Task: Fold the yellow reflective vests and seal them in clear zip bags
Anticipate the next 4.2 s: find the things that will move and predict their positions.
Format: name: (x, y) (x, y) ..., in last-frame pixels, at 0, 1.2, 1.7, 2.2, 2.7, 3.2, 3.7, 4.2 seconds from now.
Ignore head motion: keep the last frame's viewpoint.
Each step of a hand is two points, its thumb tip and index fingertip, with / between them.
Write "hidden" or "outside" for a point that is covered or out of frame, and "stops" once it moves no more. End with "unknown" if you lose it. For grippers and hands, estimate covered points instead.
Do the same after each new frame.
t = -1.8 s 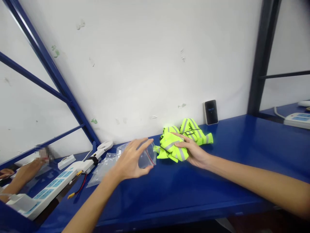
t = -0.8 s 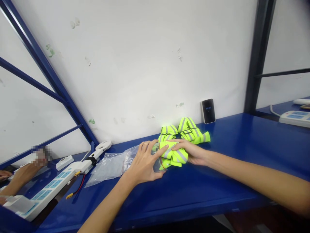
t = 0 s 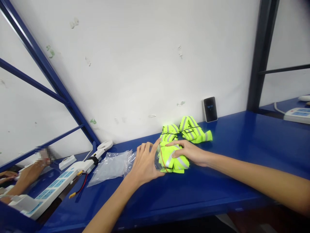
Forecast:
clear zip bag: (144, 162) (148, 162) (148, 165) (147, 166) (147, 164) (148, 160) (150, 161) (155, 157)
left hand: (166, 171)/(161, 139) (171, 168)/(161, 142) (168, 170)/(164, 148) (168, 168)/(165, 147) (169, 166)/(164, 145) (167, 166)/(167, 144) (174, 163)/(172, 142) (177, 165)/(180, 144)
right hand: (173, 157)/(165, 145) (172, 155)/(170, 147) (169, 149)/(172, 152) (170, 152)/(169, 150) (170, 149)/(167, 149) (169, 148)/(167, 141) (170, 144)/(175, 141) (170, 150)/(173, 148)

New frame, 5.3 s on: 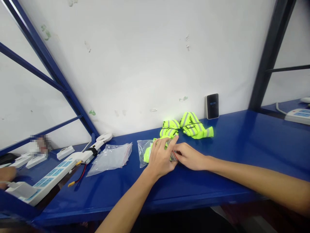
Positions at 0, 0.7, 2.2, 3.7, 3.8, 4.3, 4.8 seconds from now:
yellow reflective vest: (154, 151) (152, 154) (172, 155) (175, 158) (176, 160) (179, 167) (183, 176)
clear zip bag: (154, 152) (154, 154) (170, 150) (174, 153) (175, 156) (178, 163) (182, 174)
left hand: (175, 157)/(177, 136) (177, 160)/(184, 142) (166, 142)/(163, 135) (159, 134)/(163, 136) (159, 134)/(162, 136) (163, 142)/(163, 142) (169, 148)/(168, 151)
right hand: (174, 153)/(173, 160) (174, 158)/(179, 166) (171, 145)/(168, 138) (172, 138)/(171, 139) (171, 139)/(172, 142) (176, 145)/(175, 145) (177, 150)/(176, 151)

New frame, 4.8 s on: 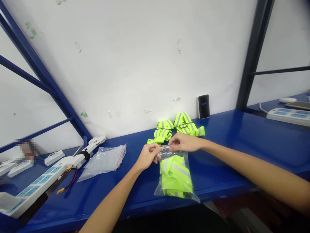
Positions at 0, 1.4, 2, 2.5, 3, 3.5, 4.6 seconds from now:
yellow reflective vest: (176, 175) (174, 174) (175, 177) (175, 177) (174, 177) (164, 175) (117, 137)
clear zip bag: (175, 173) (174, 172) (174, 175) (174, 175) (174, 173) (164, 171) (120, 136)
left hand: (163, 148)/(162, 151) (165, 149)/(165, 149) (165, 151)/(166, 152) (166, 150)/(165, 152) (158, 146)/(156, 149) (135, 142)/(137, 143) (113, 155)/(118, 150)
right hand: (170, 149)/(170, 151) (168, 149)/(169, 151) (168, 151)/(170, 154) (170, 151)/(173, 152) (174, 149)/(179, 148) (170, 144)/(177, 147) (160, 133)/(157, 130)

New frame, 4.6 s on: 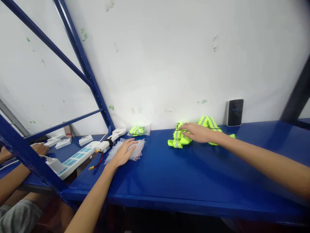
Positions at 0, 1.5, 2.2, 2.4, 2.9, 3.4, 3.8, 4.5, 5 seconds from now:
yellow reflective vest: (180, 138) (189, 168) (193, 171) (195, 171) (193, 175) (199, 179) (200, 180) stops
left hand: (135, 146)/(139, 143) (180, 146)/(181, 139) (170, 133)/(176, 136) (180, 143)/(174, 127) (173, 135)/(174, 139) (179, 138)/(183, 141) (184, 144)/(185, 141) (185, 146)/(183, 138) (187, 146)/(182, 138)
right hand: (182, 133)/(178, 130) (192, 140)/(185, 139) (192, 143)/(195, 145) (192, 135)/(197, 145) (191, 140)/(190, 148) (195, 142)/(188, 133) (191, 142)/(188, 130) (189, 145)/(186, 138) (189, 144)/(187, 135)

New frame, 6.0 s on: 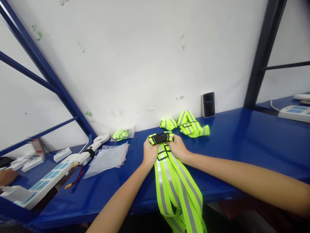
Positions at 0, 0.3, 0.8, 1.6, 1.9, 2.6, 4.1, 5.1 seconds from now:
yellow reflective vest: (173, 175) (175, 175) (175, 177) (175, 172) (171, 171) (170, 172) (171, 168) (171, 166)
left hand: (161, 142)/(158, 136) (163, 140)/(160, 136) (160, 142)/(160, 137) (162, 140)/(159, 134) (160, 139)/(155, 133) (159, 140)/(155, 138) (156, 138)/(154, 134) (158, 137)/(155, 137)
right hand: (165, 141)/(162, 136) (167, 139)/(162, 130) (161, 140)/(159, 135) (165, 136)/(166, 130) (164, 138)/(164, 133) (167, 131)/(161, 136) (164, 145)/(160, 139) (162, 145)/(161, 140)

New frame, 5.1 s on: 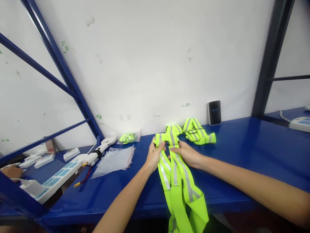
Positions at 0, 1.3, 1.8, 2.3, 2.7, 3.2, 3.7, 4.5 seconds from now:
yellow reflective vest: (177, 172) (177, 172) (180, 172) (174, 166) (168, 163) (165, 165) (164, 156) (162, 149)
left hand: (165, 142)/(161, 141) (164, 144)/(164, 139) (168, 147)/(168, 141) (168, 145)/(165, 139) (168, 145)/(165, 140) (166, 144)/(162, 138) (168, 148)/(164, 139) (159, 139)/(154, 133)
right hand: (169, 149)/(168, 145) (175, 136)/(168, 135) (175, 138)/(172, 138) (174, 144)/(174, 129) (173, 145)/(171, 137) (176, 141)/(171, 138) (172, 147)/(169, 140) (168, 147)/(167, 149)

